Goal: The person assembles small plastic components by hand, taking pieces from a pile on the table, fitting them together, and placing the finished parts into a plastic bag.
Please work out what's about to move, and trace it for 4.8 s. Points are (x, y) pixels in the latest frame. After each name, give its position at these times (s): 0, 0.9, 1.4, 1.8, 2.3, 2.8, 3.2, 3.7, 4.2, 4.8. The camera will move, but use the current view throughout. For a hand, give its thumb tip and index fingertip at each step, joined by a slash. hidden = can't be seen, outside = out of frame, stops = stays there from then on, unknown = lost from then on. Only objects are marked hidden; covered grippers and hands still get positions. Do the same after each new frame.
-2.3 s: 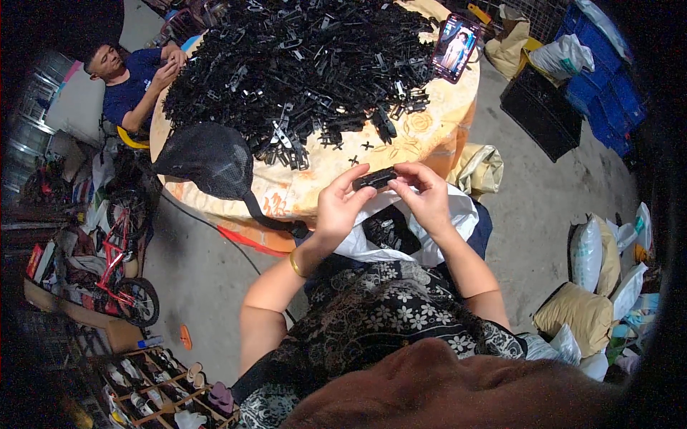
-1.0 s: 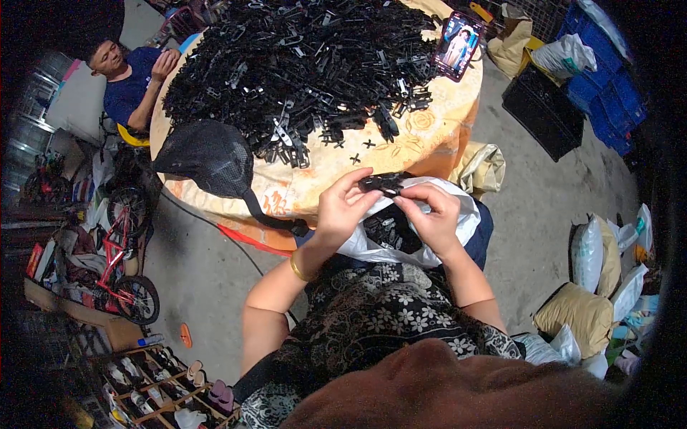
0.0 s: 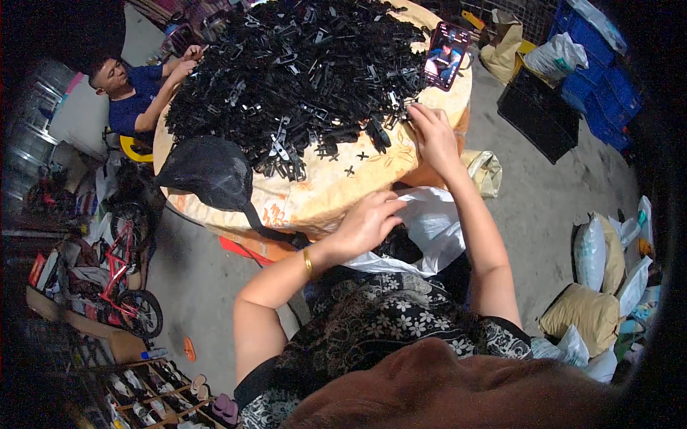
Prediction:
black plastic clip: hidden (364, 161) (357, 166) (356, 165) (350, 157) (349, 155) (347, 155) (350, 161) (367, 181) hidden
left hand: (398, 218)/(403, 202) (364, 171)/(363, 155) (354, 172)/(354, 150) (345, 163)/(350, 151) (337, 160)/(343, 149) (335, 159)/(341, 146) (335, 160)/(339, 145) (340, 169)/(341, 148) (358, 186)/(359, 156) (371, 175)/(374, 161)
right hand: (414, 127)/(411, 112) (384, 160)/(386, 159) (372, 167)/(392, 166) (344, 63)/(342, 57) (341, 67)/(339, 60) (339, 90)/(340, 83) (361, 157)/(360, 143) (355, 168)/(358, 158) (375, 189)/(369, 173) (412, 130)/(412, 123)

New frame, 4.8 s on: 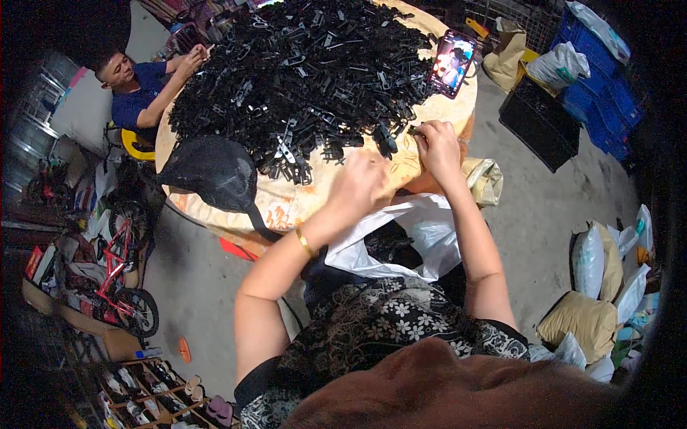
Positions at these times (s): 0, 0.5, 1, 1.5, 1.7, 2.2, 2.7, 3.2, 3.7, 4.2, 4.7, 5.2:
black plastic clip: hidden (354, 151) (359, 185) (365, 179) (363, 177) (366, 180) (364, 189) (378, 205) hidden hidden hidden hidden
black plastic clip: hidden hidden hidden hidden hidden hidden hidden hidden hidden (346, 169) (356, 178) (358, 178)
small black slotted plastic piece: (416, 131) (385, 165) hidden hidden hidden hidden hidden hidden hidden hidden hidden hidden
small black slotted plastic piece: (430, 125) (430, 125) (430, 125) (430, 125) (430, 125) (430, 125) (430, 125) (430, 125) (426, 129) (359, 168) hidden hidden
left hand: (378, 180)/(382, 166) (356, 160)/(354, 141) (363, 188)/(365, 168) (353, 175)/(359, 168) (346, 175)/(356, 167) (353, 182)/(359, 170) (360, 190)/(359, 170) (375, 215)/(377, 189) (353, 160)/(341, 142) (331, 157)/(337, 153) (347, 173)/(352, 165) (348, 177)/(354, 167)
right hand: (419, 137)/(420, 130) (393, 169)/(389, 161) (375, 189)/(374, 179) (366, 130)/(365, 123) (368, 128)/(366, 115) (368, 191)/(366, 171) (367, 200)/(365, 181) (393, 210)/(389, 195) (425, 132)/(424, 113) (368, 175)/(366, 167) (369, 187)/(368, 178) (376, 187)/(372, 179)

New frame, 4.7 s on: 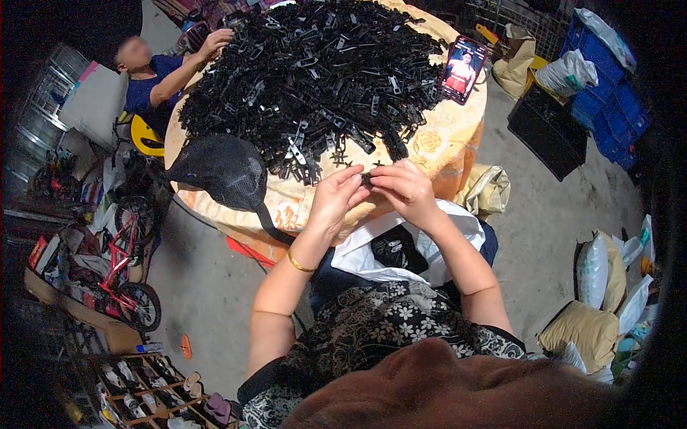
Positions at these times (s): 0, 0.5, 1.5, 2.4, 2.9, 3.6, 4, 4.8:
black plastic clip: (366, 180) (367, 180) (371, 179) (370, 182) (400, 201) hidden hidden hidden
black plastic clip: hidden hidden hidden hidden hidden hidden (367, 156) (375, 171)
left hand: (357, 176)/(362, 168) (358, 179)/(364, 170) (356, 176)/(363, 169) (359, 181)/(362, 170) (395, 204)/(399, 182) (380, 151)/(383, 143) (357, 152)/(359, 143) (358, 163)/(369, 158)
right hand: (379, 189)/(378, 180) (385, 190)/(382, 182) (369, 119)/(375, 115) (379, 191)/(375, 174) (412, 209)/(409, 202) (409, 139)/(406, 127) (384, 158)/(382, 139) (379, 178)/(378, 163)

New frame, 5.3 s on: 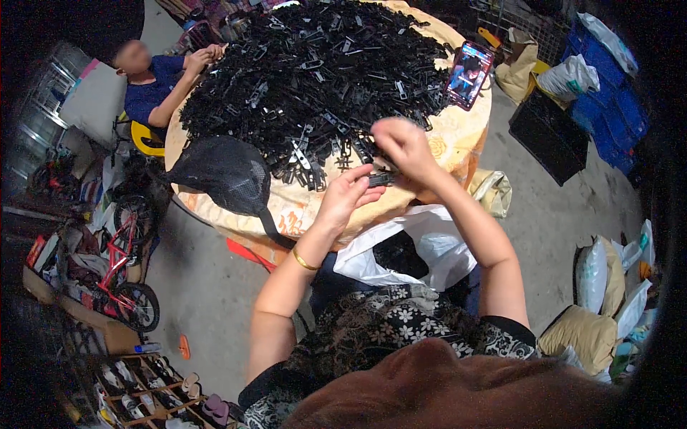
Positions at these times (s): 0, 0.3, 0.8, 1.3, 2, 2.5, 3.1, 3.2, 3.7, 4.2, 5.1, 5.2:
black plastic clip: (380, 180) (380, 181) (371, 173) (370, 178) (406, 211) hidden hidden hidden hidden hidden hidden hidden
left hand: (365, 177)/(372, 168) (369, 178)/(374, 170) (357, 174)/(365, 161) (371, 184)/(370, 165) (403, 220)/(412, 199) (393, 163)/(396, 153) (366, 172)/(366, 159) (359, 166)/(360, 152) (352, 161)/(358, 155) (359, 173)/(363, 161) stops
right hand: (378, 140)/(376, 133) (386, 81)/(386, 78) (384, 171)/(383, 164) (381, 184)/(382, 175) (415, 225)/(428, 230) (434, 133)/(432, 122) (406, 142)/(407, 137) (392, 152)/(392, 150) (393, 149)/(398, 147) (386, 172)/(392, 171) (357, 89)/(340, 77) (348, 89)/(334, 83)

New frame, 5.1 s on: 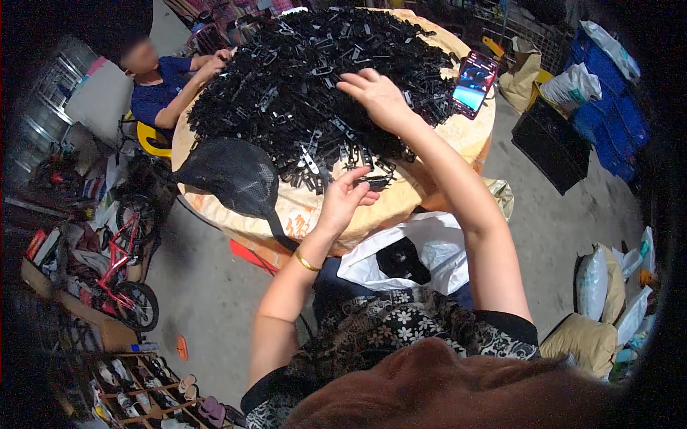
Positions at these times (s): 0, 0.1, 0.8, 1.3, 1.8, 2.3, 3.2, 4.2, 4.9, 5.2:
black plastic clip: (375, 183) (373, 182) (372, 178) (366, 179) (371, 186) (408, 227) hidden hidden hidden hidden
left hand: (366, 183)/(367, 169) (363, 181)/(366, 169) (355, 177)/(360, 166) (359, 182)/(362, 168) (365, 192)/(364, 169) (379, 195)/(388, 172) (355, 188)/(350, 174) (356, 190)/(353, 175) (347, 185)/(347, 168) (346, 182)/(349, 168)
right hand: (363, 96)/(346, 85) (353, 96)/(340, 90) (393, 170)/(385, 161) (373, 182)/(376, 175) (372, 181)/(380, 166) (423, 223)/(419, 217) (382, 161)/(385, 154) (373, 175)/(380, 180) (362, 151)/(374, 148) (363, 96)/(356, 91)

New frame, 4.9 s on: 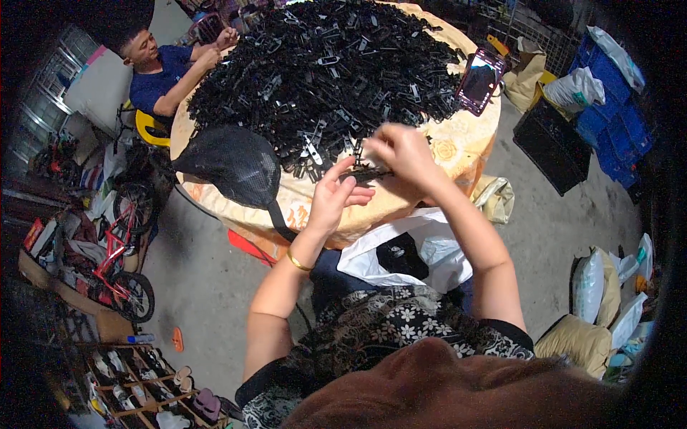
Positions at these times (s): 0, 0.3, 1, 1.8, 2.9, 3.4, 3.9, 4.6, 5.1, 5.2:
black plastic clip: (365, 176) (367, 177) (363, 174) (388, 202) hidden hidden hidden hidden hidden hidden
black plastic clip: hidden hidden hidden hidden (383, 184) (368, 188) (374, 188) (371, 179) (364, 174) (362, 167)
left hand: (352, 177)/(352, 160) (352, 174)/(354, 159) (351, 176)/(356, 162) (372, 197)/(374, 175) (378, 187)/(381, 175) (369, 193)/(366, 179) (373, 195)/(372, 177) (362, 180)/(364, 163) (352, 177)/(356, 163) (350, 174)/(356, 161)
right hand: (369, 143)/(380, 140) (371, 88)/(364, 83) (376, 180)/(373, 170) (397, 203)/(398, 200) (424, 161)/(428, 156) (394, 191)/(389, 188) (395, 183)/(397, 185) (374, 123)/(381, 122) (369, 83)/(376, 81) (375, 105)/(380, 115)

